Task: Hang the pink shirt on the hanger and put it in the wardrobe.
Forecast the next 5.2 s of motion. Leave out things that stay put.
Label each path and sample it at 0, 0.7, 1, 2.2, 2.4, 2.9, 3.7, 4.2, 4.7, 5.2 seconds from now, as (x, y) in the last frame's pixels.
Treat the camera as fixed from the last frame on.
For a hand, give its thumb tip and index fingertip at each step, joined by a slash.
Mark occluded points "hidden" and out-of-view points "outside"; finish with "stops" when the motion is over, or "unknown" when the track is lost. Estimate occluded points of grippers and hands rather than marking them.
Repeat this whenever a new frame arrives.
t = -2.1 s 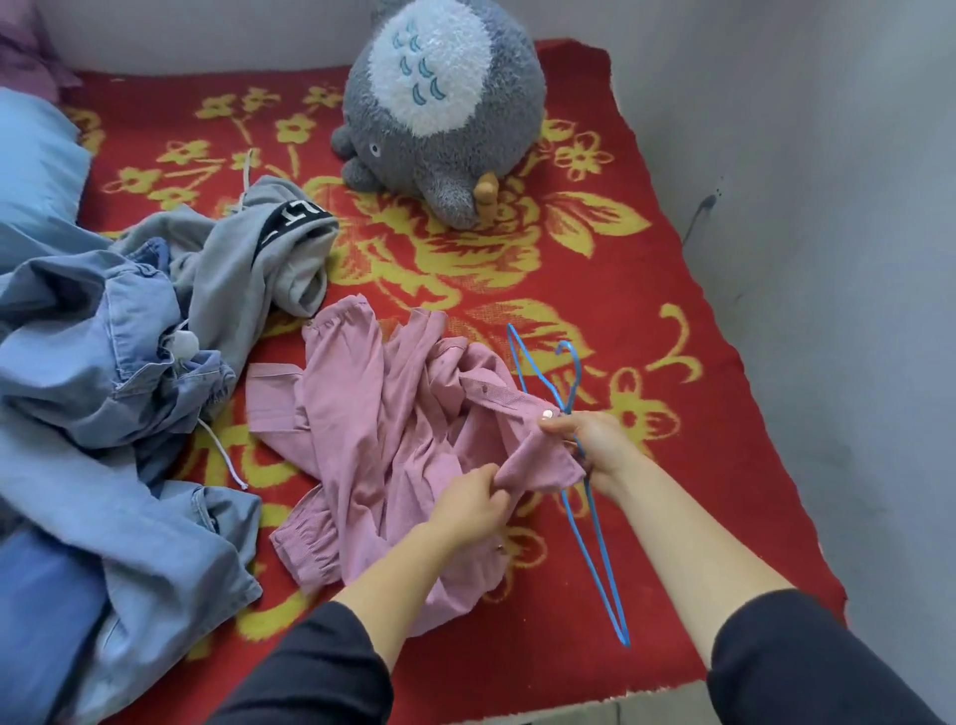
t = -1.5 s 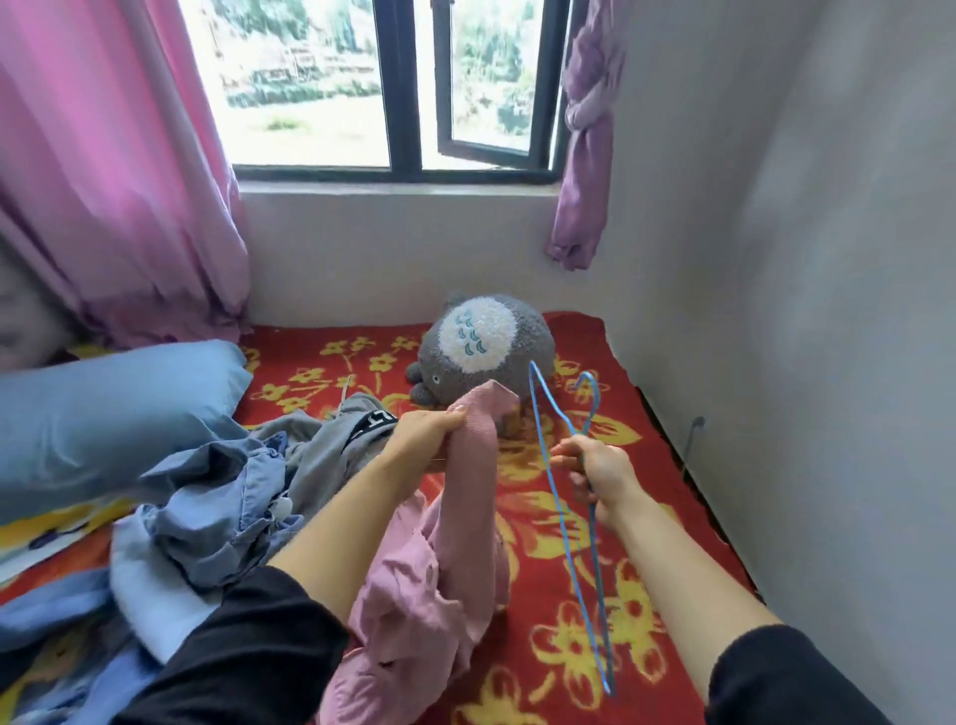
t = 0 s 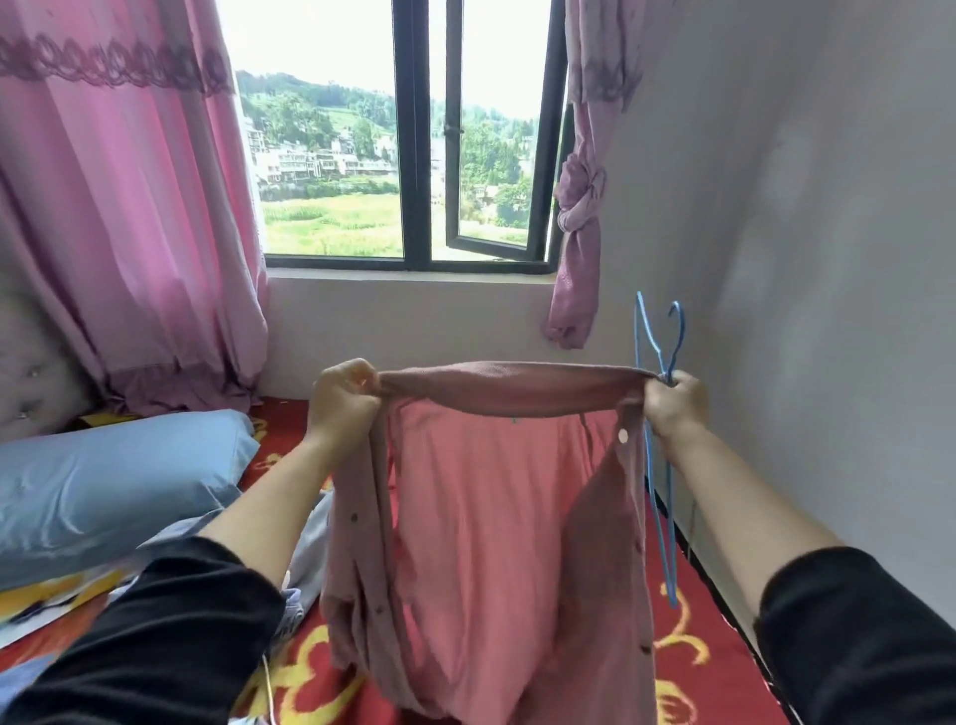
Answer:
pink button-up shirt: (493, 538) (453, 617) (453, 634) (453, 655) (466, 646) (457, 618) (456, 623) (423, 589) outside hidden
blue hanger: (660, 433) (600, 493) (561, 553) (487, 578) (440, 586) (424, 545) (447, 512) (389, 461) (186, 631) hidden
left hand: (374, 404)/(383, 390) (397, 433)/(391, 435) (416, 447)/(417, 449) (406, 501)/(440, 509) (372, 508)/(412, 519) (355, 491)/(386, 493) (392, 493)/(402, 485) (300, 493)/(343, 463) outside unknown
right hand: (650, 386)/(646, 392) (614, 455)/(632, 483) (577, 512)/(590, 538) (484, 582)/(483, 586) (489, 534)/(478, 542) (543, 533)/(547, 547) (541, 506)/(541, 508) (481, 430)/(482, 419) (335, 488)/(347, 498) unknown

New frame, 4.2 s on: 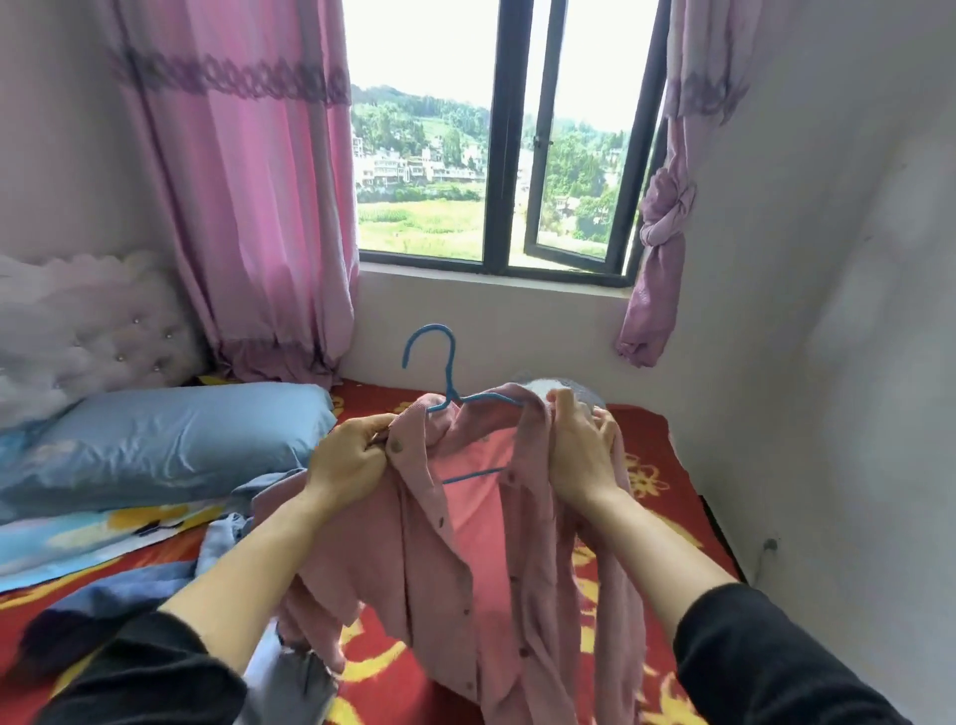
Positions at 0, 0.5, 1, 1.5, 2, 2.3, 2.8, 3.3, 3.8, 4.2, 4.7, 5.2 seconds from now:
pink button-up shirt: (471, 561) (344, 719) hidden hidden hidden hidden hidden hidden hidden hidden hidden hidden
blue hanger: (456, 433) (296, 527) hidden hidden hidden hidden hidden hidden hidden hidden hidden hidden
left hand: (379, 449)/(416, 430) (91, 616)/(98, 587) unknown
right hand: (541, 419)/(543, 409) (414, 442)/(423, 453) outside unknown

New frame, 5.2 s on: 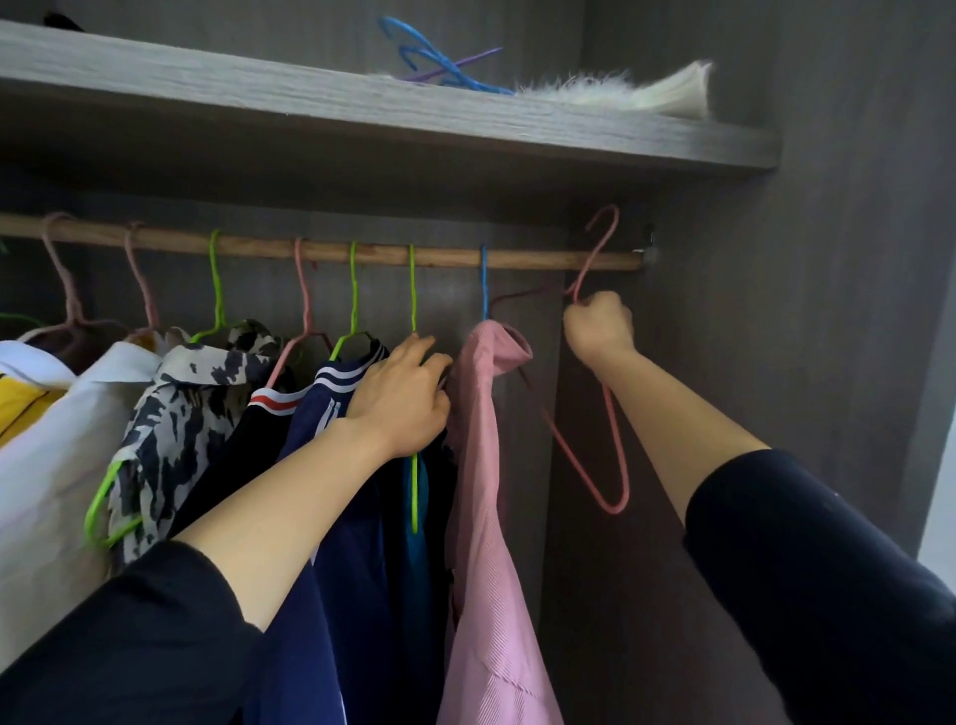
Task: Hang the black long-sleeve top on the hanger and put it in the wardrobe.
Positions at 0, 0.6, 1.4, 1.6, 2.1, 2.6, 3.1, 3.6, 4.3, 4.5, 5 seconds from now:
pink hanger: (575, 374) (640, 607) hidden hidden hidden hidden hidden hidden hidden hidden hidden
left hand: (442, 384)/(445, 348) (501, 417)/(508, 389) unknown
right hand: (573, 309)/(576, 310) (630, 503)/(604, 486) unknown

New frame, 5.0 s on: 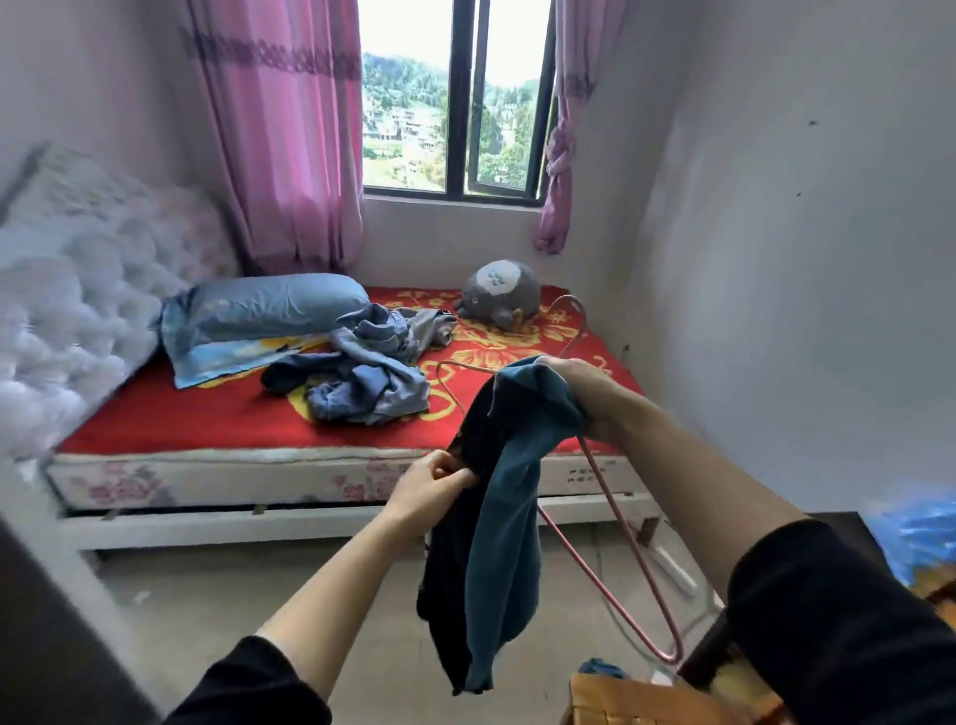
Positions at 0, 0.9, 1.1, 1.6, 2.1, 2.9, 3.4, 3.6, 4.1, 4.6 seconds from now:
pink hanger: (575, 478) (591, 471) (557, 426) (513, 389) (427, 425) (446, 420) (397, 375) (379, 388) (281, 392) (98, 387)
black and teal long-sleeve top: (485, 516) (435, 519) (420, 563) (395, 600) (382, 568) (394, 548) (380, 532) (373, 545) (328, 549) (240, 540)
left hand: (474, 475)/(470, 477) (417, 370)/(417, 382) (445, 413)/(438, 422) (410, 459)/(404, 473) (361, 422)/(370, 440) (251, 418)/(254, 429) (313, 434)/(287, 426) (288, 434)/(267, 462) (163, 448)/(154, 475) outside
right hand: (525, 374)/(514, 381) (545, 392)/(544, 420) (567, 379)/(554, 378) (553, 382)/(541, 377) (468, 445)/(461, 457) (440, 407)/(456, 423) (378, 350)/(401, 375) (359, 364)/(394, 386) (353, 403)/(377, 408) (125, 389)/(175, 394)

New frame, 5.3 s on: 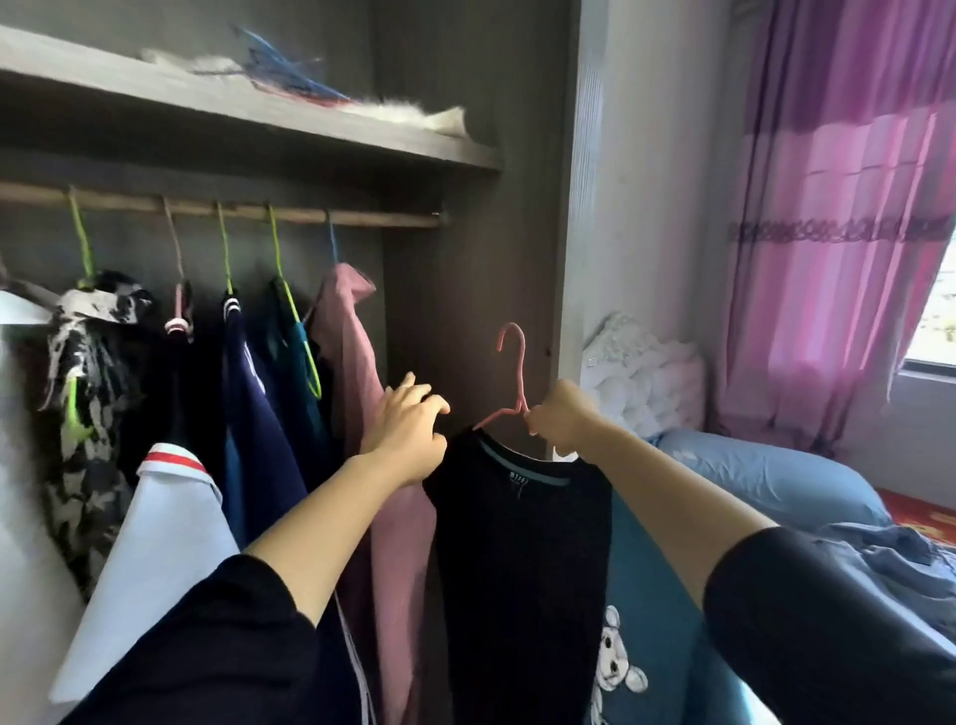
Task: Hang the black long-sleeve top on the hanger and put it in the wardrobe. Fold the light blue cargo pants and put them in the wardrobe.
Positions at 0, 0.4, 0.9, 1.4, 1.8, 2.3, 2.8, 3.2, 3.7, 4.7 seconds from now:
pink hanger: (515, 411) (448, 323) (394, 254) (384, 269) (384, 274) (384, 274) (384, 274) hidden hidden hidden
black and teal long-sleeve top: (560, 598) (469, 448) (423, 355) (411, 374) (442, 462) (442, 462) (442, 462) hidden hidden hidden
light blue cargo pants: (896, 561) (896, 561) (896, 561) (896, 561) (896, 561) (896, 561) (896, 561) (896, 561) (896, 561) (886, 583)
left hand: (432, 428)/(447, 401) (389, 338)/(384, 306) (357, 311)/(345, 277) (357, 309)/(345, 276) (354, 310)/(355, 287) (418, 387)/(424, 368) (640, 537)/(644, 516) (912, 623)/(903, 607) outside (932, 640)/(907, 618)
right hand: (540, 421)/(542, 429) (452, 330)/(461, 335) (400, 258)/(405, 262) (387, 272)/(390, 276) (392, 280)/(403, 279) (462, 366)/(472, 344) (697, 544)/(703, 513) outside outside outside

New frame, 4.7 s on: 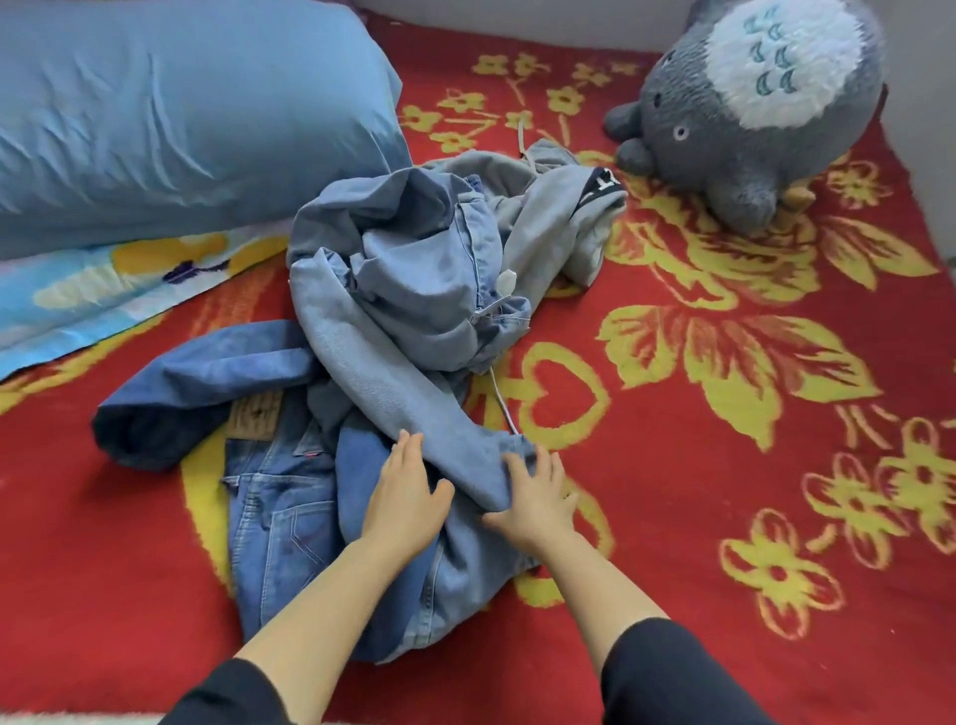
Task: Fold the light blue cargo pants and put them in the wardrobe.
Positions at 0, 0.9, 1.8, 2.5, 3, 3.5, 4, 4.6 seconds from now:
light blue cargo pants: (403, 314) (571, 372) (657, 463) (722, 451) (760, 453) (783, 465) (877, 479) (955, 397)
left hand: (441, 474)/(413, 427) (619, 464)/(644, 466) (591, 523)/(561, 506) (605, 520)/(601, 527) (714, 616)/(700, 618) (644, 497)/(606, 440) (707, 418)/(689, 412) (859, 221)/(867, 194)
right hand: (485, 512)/(504, 468) (908, 550)/(885, 538) (729, 462)/(725, 421) (851, 339)/(849, 333) (665, 472)/(672, 480) (741, 517)/(707, 512) outside outside

